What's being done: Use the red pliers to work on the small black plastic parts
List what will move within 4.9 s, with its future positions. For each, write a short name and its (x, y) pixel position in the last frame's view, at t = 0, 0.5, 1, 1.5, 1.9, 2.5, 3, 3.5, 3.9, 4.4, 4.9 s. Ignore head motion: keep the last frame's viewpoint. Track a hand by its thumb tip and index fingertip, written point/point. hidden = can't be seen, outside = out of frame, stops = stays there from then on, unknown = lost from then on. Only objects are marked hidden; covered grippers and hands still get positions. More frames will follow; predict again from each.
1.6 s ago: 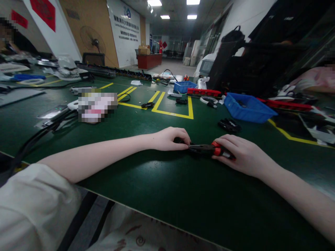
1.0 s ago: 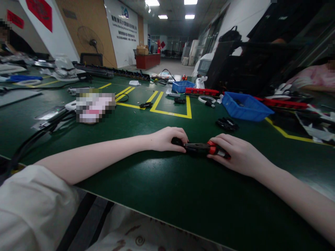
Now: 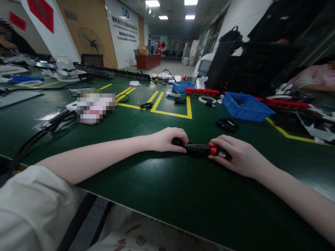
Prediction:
left hand: (185, 152)/(185, 148) (185, 152)/(186, 148) (186, 152)/(187, 148) (186, 151)/(186, 148) (186, 152)/(186, 149) (185, 152)/(186, 149) (185, 152)/(187, 149) (185, 152)/(187, 149) (188, 151)/(186, 149) (187, 146)/(186, 148) (187, 146)/(187, 146)
right hand: (211, 155)/(209, 145) (212, 154)/(210, 144) (213, 155)/(211, 144) (213, 153)/(213, 142) (213, 153)/(213, 140) (214, 153)/(214, 143) (220, 151)/(213, 144) (220, 149)/(213, 141) (221, 147)/(215, 139) stops

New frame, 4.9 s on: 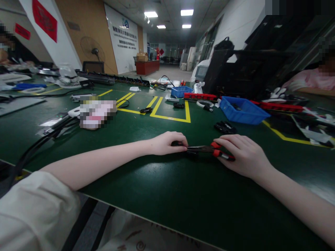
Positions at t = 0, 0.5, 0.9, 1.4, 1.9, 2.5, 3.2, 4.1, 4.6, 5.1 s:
left hand: (186, 149)/(186, 150) (185, 156)/(186, 152) (184, 156)/(186, 153) (184, 155)/(192, 150) (185, 155)/(189, 150) (184, 155)/(188, 152) (185, 156)/(186, 152) (184, 155)/(186, 151) stops
right hand: (219, 150)/(215, 141) (217, 150)/(214, 141) (212, 157)/(212, 143) (212, 154)/(211, 141) (211, 155)/(211, 143) (211, 155)/(210, 145) (210, 155)/(209, 146) (209, 154)/(211, 146) (213, 154)/(212, 146) (213, 154)/(211, 146)

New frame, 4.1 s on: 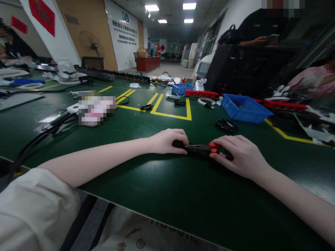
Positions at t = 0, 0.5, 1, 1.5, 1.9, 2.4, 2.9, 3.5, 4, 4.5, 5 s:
red-handled needle-nose pliers: (210, 149) (213, 148) (213, 148) (214, 147) (215, 145) (216, 146) (215, 145) (218, 145) (215, 147) (215, 147) (213, 149)
right hand: (211, 153)/(212, 144) (214, 152)/(213, 144) (214, 152)/(213, 144) (215, 152)/(215, 142) (217, 149)/(217, 140) (216, 149)/(216, 140) (216, 149)/(217, 139) (218, 149)/(221, 137) (216, 152)/(218, 142) (217, 151)/(219, 143) (215, 154)/(216, 146)

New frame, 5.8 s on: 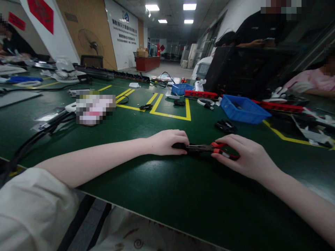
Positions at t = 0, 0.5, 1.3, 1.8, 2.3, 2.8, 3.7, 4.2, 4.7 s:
right hand: (214, 153)/(215, 145) (215, 154)/(216, 145) (214, 154)/(215, 146) (214, 154)/(215, 146) (215, 153)/(216, 145) (214, 154)/(215, 146) (211, 155)/(212, 147) (210, 155)/(211, 147) (208, 158)/(212, 144)

